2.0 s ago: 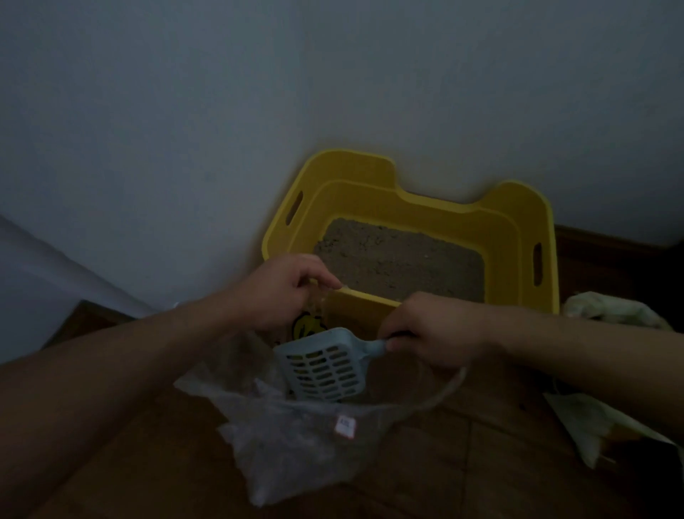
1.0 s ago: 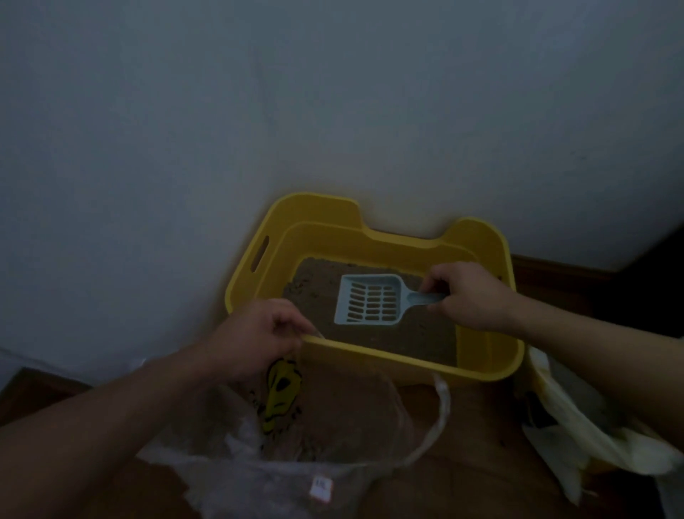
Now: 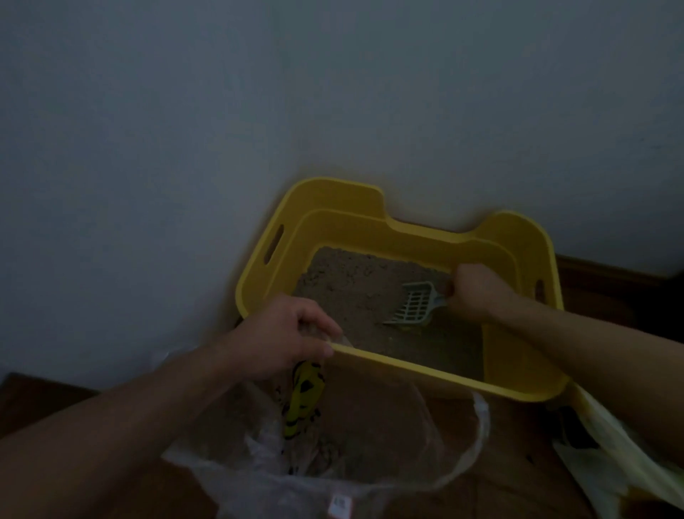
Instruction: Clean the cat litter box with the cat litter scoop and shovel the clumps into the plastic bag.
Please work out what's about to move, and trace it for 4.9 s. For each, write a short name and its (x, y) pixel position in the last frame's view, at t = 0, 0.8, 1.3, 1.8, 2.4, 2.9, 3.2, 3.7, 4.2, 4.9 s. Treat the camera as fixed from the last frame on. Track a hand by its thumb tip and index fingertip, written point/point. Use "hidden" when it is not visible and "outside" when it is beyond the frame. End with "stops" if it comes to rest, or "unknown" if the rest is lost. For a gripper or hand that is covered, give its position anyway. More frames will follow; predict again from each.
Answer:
light blue slotted litter scoop: (417, 304) (334, 285) (326, 280) (357, 283) (377, 292) (351, 425) (323, 439) (321, 428) (362, 358) (426, 288)
clear plastic bag with yellow smiley print: (326, 439) (324, 433) (328, 433) (326, 445) (318, 453) (302, 483) (293, 493) (289, 500) (300, 472) (325, 454)
left hand: (333, 352)/(341, 334) (334, 354)/(343, 335) (333, 355)/(343, 338) (335, 351)/(344, 338) (319, 356)/(336, 343) (303, 345)/(327, 346) (300, 350)/(321, 343) (302, 352)/(323, 346) (295, 331)/(320, 333) (338, 349)/(348, 327)
right hand: (446, 297)/(451, 299) (365, 289)/(357, 285) (363, 292)/(359, 281) (399, 301)/(396, 290) (435, 307)/(427, 292) (424, 399)/(403, 391) (392, 417)/(378, 414) (387, 415)/(384, 421) (441, 360)/(436, 342) (478, 294)/(470, 288)

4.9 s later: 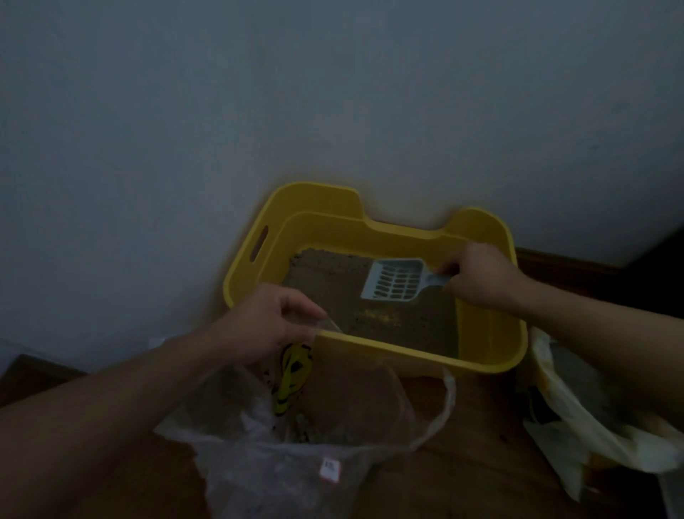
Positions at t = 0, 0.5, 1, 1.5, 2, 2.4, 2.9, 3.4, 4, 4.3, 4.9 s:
light blue slotted litter scoop: (400, 280) (426, 279) (366, 269) (322, 265) (320, 264) (311, 259) (317, 258) (350, 272) (357, 329) (337, 388) (305, 409)
clear plastic bag with yellow smiley print: (305, 428) (311, 414) (308, 402) (316, 404) (313, 402) (315, 399) (311, 400) (308, 418) (291, 437) (280, 459) (275, 461)
left hand: (317, 334)/(325, 313) (324, 336)/(332, 317) (323, 336)/(332, 317) (325, 339)/(335, 323) (324, 341)/(335, 318) (327, 337)/(336, 315) (324, 335)/(335, 315) (325, 339)/(333, 323) (290, 350)/(315, 340) (284, 339)/(306, 333) (274, 346)/(298, 338)
right hand: (446, 283)/(439, 279) (450, 266)/(460, 265) (394, 266)/(393, 266) (351, 265)/(343, 262) (350, 268)/(345, 258) (346, 267)/(343, 256) (353, 269)/(348, 256) (396, 280)/(388, 266) (420, 334)/(408, 317) (405, 377)/(386, 361) (372, 390)/(351, 384)

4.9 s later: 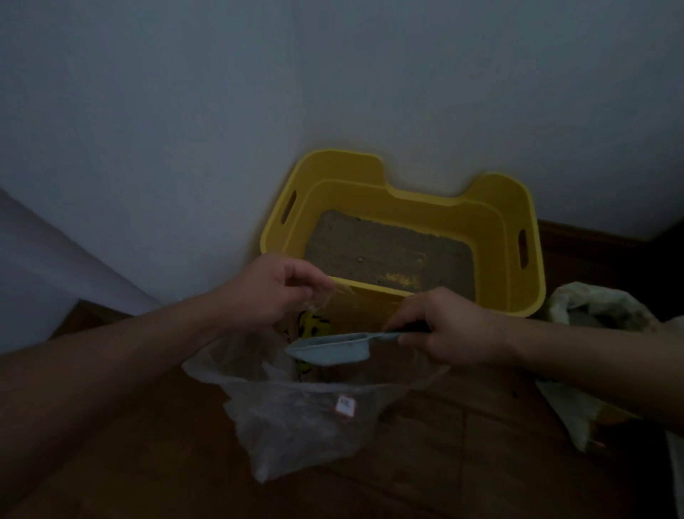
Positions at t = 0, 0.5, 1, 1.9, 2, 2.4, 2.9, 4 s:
light blue slotted litter scoop: (337, 348) (330, 358) (338, 355) (468, 274) (464, 274) (413, 271) (358, 254) (353, 239)
clear plastic bag with yellow smiley print: (312, 387) (299, 399) (301, 397) (334, 361) (336, 362) (336, 355) (336, 337) (336, 344)
left hand: (310, 293)/(333, 284) (309, 294)/(333, 286) (312, 287)/(332, 277) (347, 286)/(357, 268) stops
right hand: (398, 334)/(378, 329) (387, 349)/(373, 354) (405, 337)/(397, 333) (489, 250)/(496, 254) (486, 252)/(493, 252) (442, 272)/(444, 272) (389, 257)/(382, 248) (391, 247)/(385, 238)

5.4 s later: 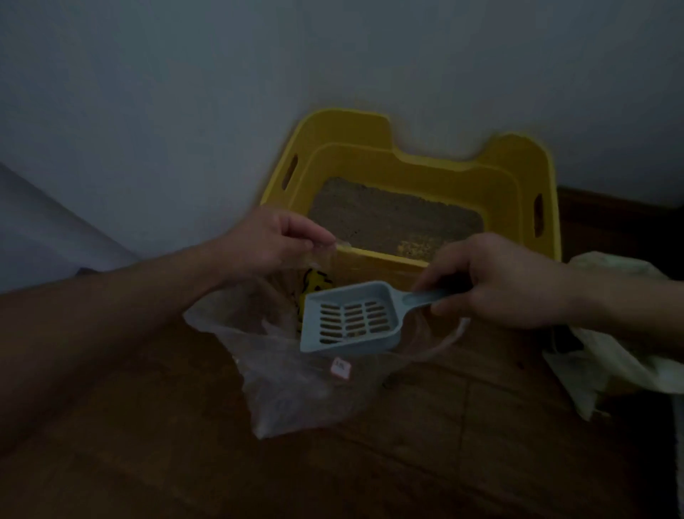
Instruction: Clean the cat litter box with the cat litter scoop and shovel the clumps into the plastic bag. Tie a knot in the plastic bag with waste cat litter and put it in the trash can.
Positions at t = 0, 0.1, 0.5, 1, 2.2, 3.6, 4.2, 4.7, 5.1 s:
light blue slotted litter scoop: (357, 318) (346, 323) (329, 317) (336, 314) (399, 199) (345, 198) stops
clear plastic bag with yellow smiley print: (310, 353) (309, 352) (304, 361) (305, 356) (334, 320) (332, 327) (309, 354) (313, 337) (305, 349)
left hand: (310, 247)/(331, 241) (307, 251)/(331, 245) (309, 253)/(330, 244) (314, 255)/(334, 242) (347, 250)/(358, 230) (342, 258)/(354, 232) (304, 272)/(327, 250) (241, 265)/(232, 208) (257, 260)/(261, 233)
right hand: (428, 306)/(407, 294) (416, 307)/(396, 302) (396, 302)/(379, 309) (401, 298)/(383, 310) (432, 224)/(434, 213) (365, 218)/(370, 195) (443, 322)/(445, 305) (417, 294)/(418, 296) (399, 262)/(402, 254)

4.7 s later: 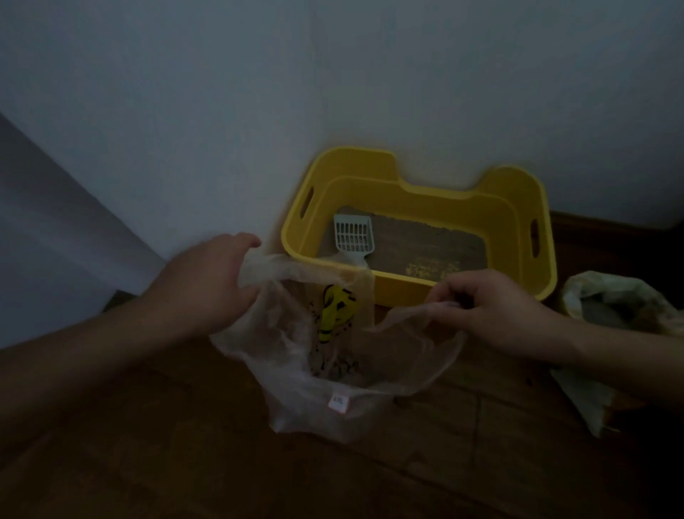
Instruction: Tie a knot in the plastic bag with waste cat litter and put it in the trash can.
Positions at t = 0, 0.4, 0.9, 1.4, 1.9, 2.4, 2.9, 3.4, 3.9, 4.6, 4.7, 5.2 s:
clear plastic bag with yellow smiley print: (331, 348) (326, 356) (338, 344) (349, 353) (370, 336) (396, 329) (377, 350) (381, 336) (397, 335) (377, 309) (376, 308) (396, 309)
left hand: (267, 284)/(260, 235) (285, 278)/(287, 255) (330, 250)/(357, 237) (417, 246)/(399, 246) (410, 218)/(370, 221) (413, 269)/(353, 252) (370, 257)/(352, 252) (365, 257)/(343, 253) (381, 251)/(341, 236) (372, 227)/(357, 223) (372, 223)/(346, 223) (333, 214)/(331, 222)
right hand: (424, 308)/(425, 310) (407, 279)/(410, 272) (393, 279)/(373, 232) (358, 229)/(369, 225) (384, 241)/(364, 219) (390, 214)/(404, 224) (371, 221)/(385, 246) (384, 265)/(386, 272) (392, 245)/(408, 221) (404, 221)/(408, 231) (410, 219)/(414, 228) (452, 203)/(459, 212)

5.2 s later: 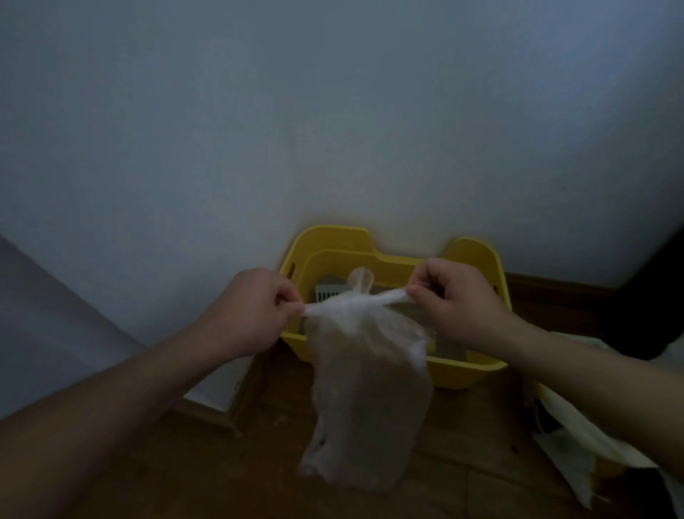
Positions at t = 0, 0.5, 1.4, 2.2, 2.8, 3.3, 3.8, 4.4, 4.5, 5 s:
clear plastic bag with yellow smiley print: (366, 387) (356, 391) (356, 390) (372, 390) (377, 410) (360, 358) (391, 317) hidden hidden hidden
left hand: (306, 299)/(305, 306) (270, 332)/(255, 348) (286, 303)/(282, 311) (373, 298)/(365, 280) (372, 296)/(347, 285) (385, 392)/(346, 280) (396, 334)/(369, 278) unknown
right hand: (409, 285)/(414, 295) (456, 289)/(461, 297) (443, 268)/(446, 269) (379, 295)/(372, 265) (343, 319)/(348, 281) (358, 260)/(358, 256) (373, 203)/(365, 192) unknown

